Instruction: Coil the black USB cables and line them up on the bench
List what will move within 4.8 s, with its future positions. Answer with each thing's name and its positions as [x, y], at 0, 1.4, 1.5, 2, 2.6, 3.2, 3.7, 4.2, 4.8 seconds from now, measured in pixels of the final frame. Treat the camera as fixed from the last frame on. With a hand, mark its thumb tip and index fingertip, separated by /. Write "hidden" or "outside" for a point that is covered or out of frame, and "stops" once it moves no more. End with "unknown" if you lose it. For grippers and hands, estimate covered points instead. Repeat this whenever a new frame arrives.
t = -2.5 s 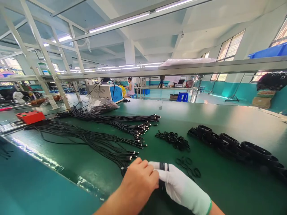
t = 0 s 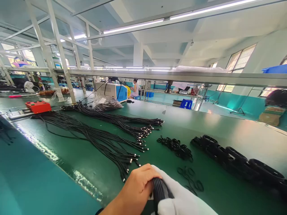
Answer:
black USB cable: [161, 192] [159, 194] [160, 191] [159, 192] [164, 174] [171, 175] [170, 175] [161, 182] [177, 180]
black elastic band: hidden hidden hidden hidden [157, 153] [155, 179] [160, 187] [164, 194] [162, 187]
left hand: [153, 179]/[165, 185] [150, 182]/[157, 171] [150, 180]/[156, 170] [151, 172]/[157, 168] [163, 154]/[155, 156] unknown
right hand: [153, 212]/[144, 181] [152, 193]/[141, 189] [153, 191]/[144, 192] [151, 199]/[142, 189] [155, 169]/[154, 166] [165, 186]/[159, 179] [160, 179]/[157, 167] [146, 193]/[146, 162] [178, 192]/[165, 171]

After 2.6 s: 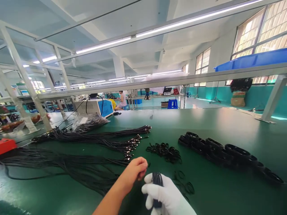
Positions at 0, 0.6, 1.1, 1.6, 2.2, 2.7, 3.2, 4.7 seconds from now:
black USB cable: [157, 188] [162, 188] [164, 187] [157, 198] [167, 193] [159, 195] [156, 202] [149, 196]
black elastic band: [148, 165] [146, 198] [155, 206] [162, 212] [155, 206] hidden hidden hidden
right hand: [146, 186]/[147, 181] [155, 205]/[152, 197] [154, 196]/[150, 182] outside/[141, 178] [167, 208]/[156, 185] [152, 213]/[145, 197] [155, 200]/[146, 201] [144, 201]/[140, 185]

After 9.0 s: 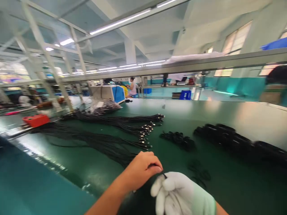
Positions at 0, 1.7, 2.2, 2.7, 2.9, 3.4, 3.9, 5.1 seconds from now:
black USB cable: [165, 178] [173, 180] [174, 173] [171, 175] [173, 173] [174, 170] [169, 183] [171, 175]
left hand: [160, 168]/[165, 174] [160, 155]/[159, 163] [166, 182]/[158, 186] [151, 153]/[153, 159] [144, 160]/[145, 165] [160, 186]/[158, 193] [159, 163]/[159, 169] [152, 164]/[155, 173]
right hand: [164, 186]/[154, 194] [175, 180]/[161, 181] [171, 162]/[166, 167] [180, 173]/[171, 171] [183, 161]/[172, 159] [169, 160]/[162, 154] [175, 182]/[167, 177] [173, 160]/[162, 154]

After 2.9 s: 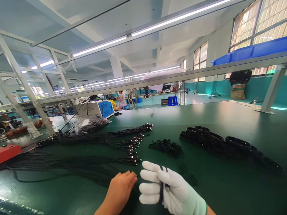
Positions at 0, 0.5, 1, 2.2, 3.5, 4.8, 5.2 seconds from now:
black USB cable: [162, 186] [162, 182] [158, 198] [160, 189] [161, 208] [158, 200] [154, 200]
left hand: [134, 178]/[136, 184] [152, 205]/[151, 214] [148, 177]/[149, 185] [143, 180]/[146, 191] [151, 189]/[153, 187] [153, 187]/[163, 188] [149, 190]/[160, 191]
right hand: [163, 171]/[156, 171] [155, 172]/[149, 167] [158, 197]/[154, 193] [157, 172]/[148, 168] [157, 202]/[150, 206] [167, 165]/[160, 181] outside/[141, 196]

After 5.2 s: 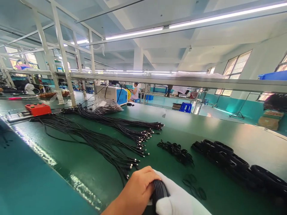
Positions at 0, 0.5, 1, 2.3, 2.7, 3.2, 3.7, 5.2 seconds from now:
black USB cable: [160, 194] [164, 191] [163, 194] [163, 188] [160, 204] [160, 202] [202, 167] hidden
left hand: [154, 183]/[165, 188] [155, 179]/[162, 173] [155, 182]/[159, 173] [154, 193]/[156, 187] [150, 187]/[155, 189] [149, 186]/[155, 190] [176, 197]/[180, 199] unknown
right hand: [156, 208]/[148, 185] [161, 193]/[148, 183] [159, 190]/[148, 186] [159, 177]/[151, 181] [153, 200]/[146, 202] [151, 206]/[146, 206] [196, 158]/[189, 153] unknown

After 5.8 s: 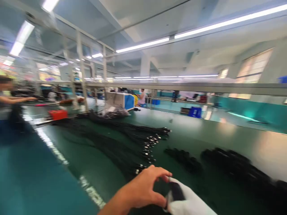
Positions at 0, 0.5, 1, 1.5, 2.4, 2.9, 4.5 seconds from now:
black USB cable: hidden [176, 199] [188, 199] [179, 204] [169, 192] [169, 184] [253, 170]
black elastic band: [169, 189] outside [173, 191] hidden hidden hidden hidden
left hand: [171, 206]/[175, 178] outside/[175, 199] [172, 187]/[172, 191] [166, 186]/[183, 190] [160, 176]/[168, 177] [163, 176]/[171, 173] [158, 172]/[161, 179]

